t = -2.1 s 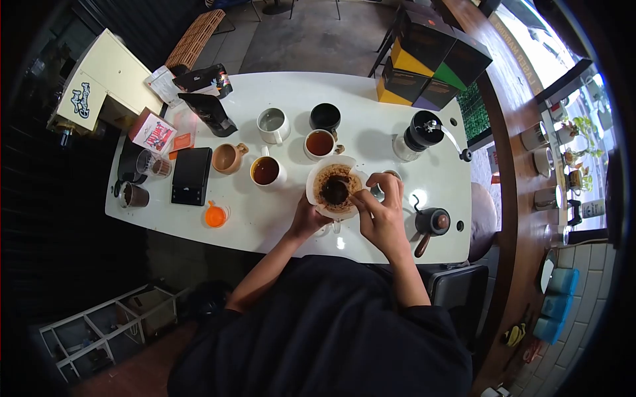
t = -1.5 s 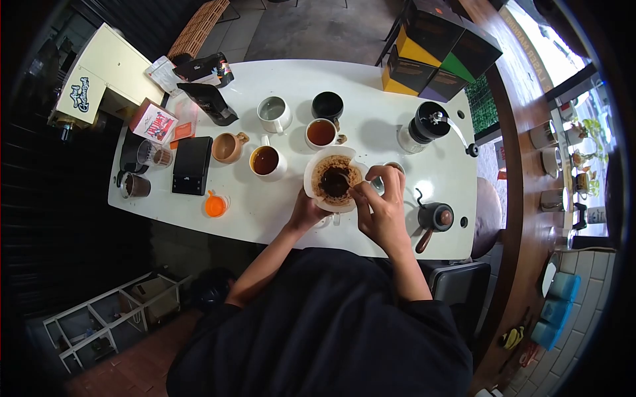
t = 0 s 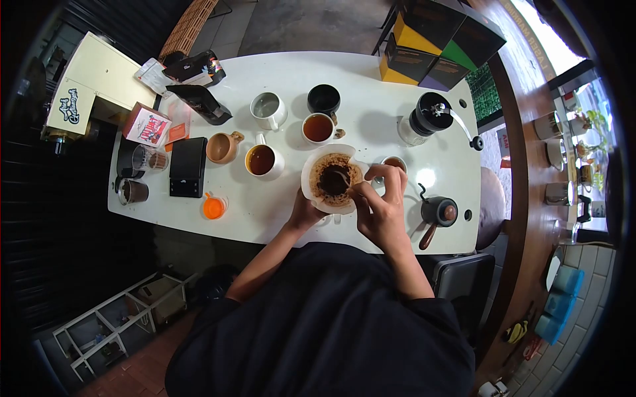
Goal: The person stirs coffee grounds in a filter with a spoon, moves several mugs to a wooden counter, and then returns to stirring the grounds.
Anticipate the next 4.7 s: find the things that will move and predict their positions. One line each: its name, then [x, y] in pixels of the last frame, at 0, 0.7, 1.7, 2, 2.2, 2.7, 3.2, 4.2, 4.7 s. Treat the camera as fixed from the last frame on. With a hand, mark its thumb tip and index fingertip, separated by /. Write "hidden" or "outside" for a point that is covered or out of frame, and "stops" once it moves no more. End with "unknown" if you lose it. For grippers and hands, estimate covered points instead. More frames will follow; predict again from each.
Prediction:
metal spoon: [344, 179] [340, 185] [348, 188] [348, 190] [347, 191] [341, 191] [344, 189] [349, 189] [342, 196]
left hand: [345, 206]/[333, 173] [345, 205]/[334, 174] outside/[84, 372] outside outside [265, 378]/[247, 374] [342, 223]/[318, 179] [345, 204]/[338, 176] [344, 204]/[337, 178]
right hand: [351, 196]/[356, 190] [348, 199]/[349, 192] [354, 197]/[358, 191] [347, 201]/[347, 194] [350, 201]/[352, 194] [345, 200]/[350, 193] [351, 198]/[353, 190] [356, 202]/[358, 196] [351, 212]/[355, 208]

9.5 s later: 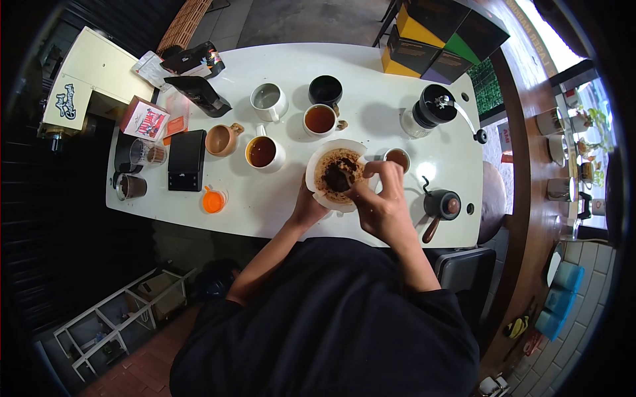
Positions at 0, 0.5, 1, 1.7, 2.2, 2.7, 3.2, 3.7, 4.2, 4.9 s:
metal spoon: [348, 180] [344, 181] [345, 186] [359, 177] [357, 181] [350, 178] [347, 184] [348, 182] [362, 178] [374, 181]
left hand: [348, 195]/[341, 168] [348, 195]/[339, 167] [348, 193]/[339, 166] [346, 193]/[339, 168] [348, 192]/[342, 168] [347, 193]/[340, 167] [347, 194]/[341, 169] [348, 194]/[343, 172] [348, 194]/[342, 170] [281, 188]/[243, 170]
right hand: [355, 197]/[355, 189] [351, 198]/[356, 189] [347, 206]/[350, 199] [365, 188]/[371, 185] [359, 186]/[367, 182] [358, 184]/[365, 182] [353, 199]/[357, 193] [357, 194]/[361, 187] [363, 183]/[371, 179] [411, 118]/[418, 110]

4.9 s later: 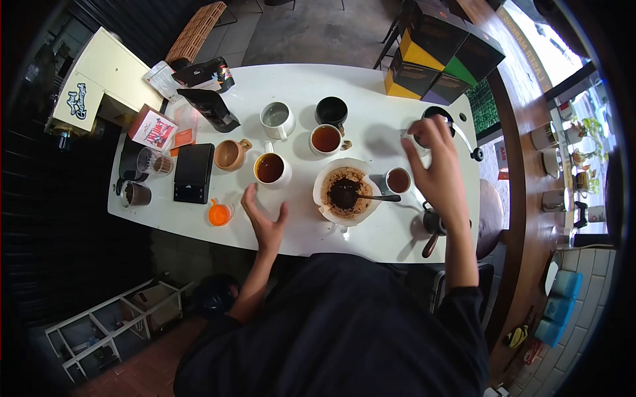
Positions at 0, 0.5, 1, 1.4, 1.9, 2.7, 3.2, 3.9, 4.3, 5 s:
white mug with yellow interior: [271, 169] [271, 169] [271, 168] [271, 173] [261, 181] [244, 197] [264, 233] [549, 225] [571, 165] [544, 103]
white teacup with gold handle: [327, 140] [327, 140] [329, 139] [326, 139] [328, 143] [357, 116] [472, 192] [586, 214] [597, 173] [580, 144]
left hand: [288, 203]/[251, 185] [290, 179]/[260, 161] [289, 178]/[260, 159] [289, 182]/[260, 163] [283, 188]/[251, 171] [270, 205]/[232, 174] [288, 247]/[253, 187] [532, 243]/[541, 177] [567, 179]/[566, 141] [545, 114]/[539, 89]
right hand: [414, 138]/[420, 131] [345, 146]/[350, 136] [343, 147]/[341, 147] [343, 146]/[340, 144] [346, 144]/[347, 149] [383, 118]/[381, 128] [486, 187]/[480, 202] [582, 211]/[577, 218] [594, 175]/[591, 183] [577, 151]/[576, 156]

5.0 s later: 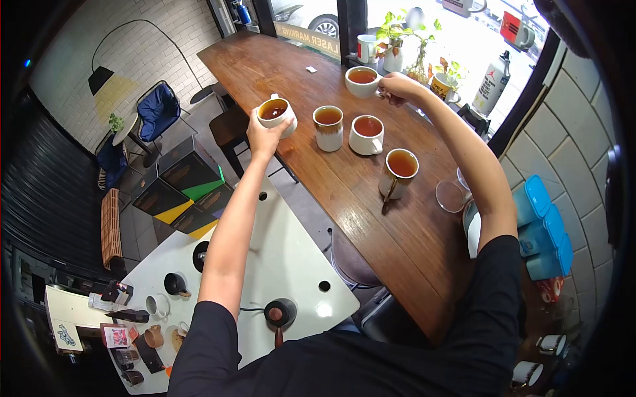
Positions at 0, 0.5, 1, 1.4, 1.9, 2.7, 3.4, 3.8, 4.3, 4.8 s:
white mug with yellow interior: [276, 115] [287, 119] [287, 114] [287, 112] [282, 102] [286, 95] stops
white teacup with gold handle: [363, 80] [354, 98] [349, 98] [341, 99] [332, 94] [327, 89] stops
tall white mug with brown-gold rim: [328, 128] [328, 128] [328, 128] [328, 128] [328, 128] [328, 128] [328, 128] [328, 126] [320, 111] [316, 102]
squat white mug with white handle: [367, 135] [367, 135] [367, 135] [367, 135] [367, 135] [367, 135] [367, 135] [362, 136] [361, 128] [361, 104]
left hand: [292, 119]/[267, 107] [301, 122]/[277, 111] [300, 117]/[278, 106] [301, 114]/[279, 103] [299, 105]/[264, 93] [301, 99]/[271, 93] [331, 132]/[308, 107] [339, 137]/[324, 114] [333, 120]/[317, 102] [332, 111]/[310, 97]
right hand: [380, 85]/[383, 92] [371, 102]/[373, 108] [365, 102]/[366, 108] [358, 103]/[359, 108] [347, 100]/[348, 105] [339, 94]/[341, 100] [365, 113]/[357, 102] [363, 147]/[360, 119] [367, 139]/[357, 113] [363, 112]/[358, 88]

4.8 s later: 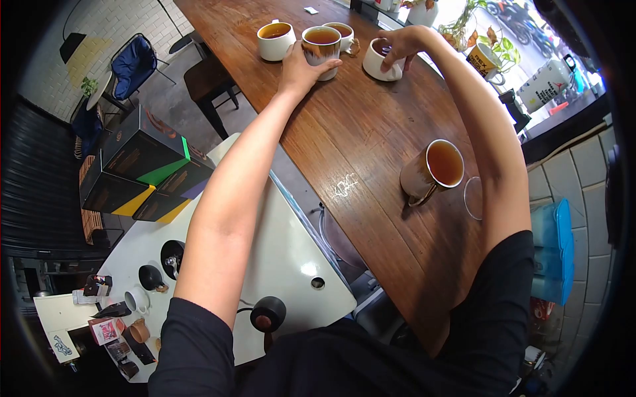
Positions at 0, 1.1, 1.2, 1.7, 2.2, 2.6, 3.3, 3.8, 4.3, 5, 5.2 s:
squat white mug with white handle: [382, 61] [353, 20] [349, 18] [341, 15] [341, 15] [341, 15] [341, 15] [341, 15] [341, 15] hidden hidden
tall mug with gold handle: [431, 172] [431, 172] [431, 172] [431, 172] [431, 172] [430, 175] [397, 39] outside [300, 8] [297, 16] [297, 16]
left hand: [342, 64]/[312, 43] [338, 58]/[306, 50] [338, 58]/[305, 50] [340, 58]/[308, 51] [339, 58]/[306, 49] [338, 56]/[307, 49] [341, 58]/[306, 46] [341, 59]/[304, 44] [345, 60]/[305, 42] [347, 63]/[303, 38] [344, 61]/[298, 40]
right hand: [384, 71]/[377, 39] [350, 28]/[347, 6] [347, 27]/[345, 5] [351, 16]/outside [458, 190]/[416, 142] [451, 193]/[423, 153] [420, 45]/outside outside [296, 8]/outside [298, 15]/outside [297, 18]/outside

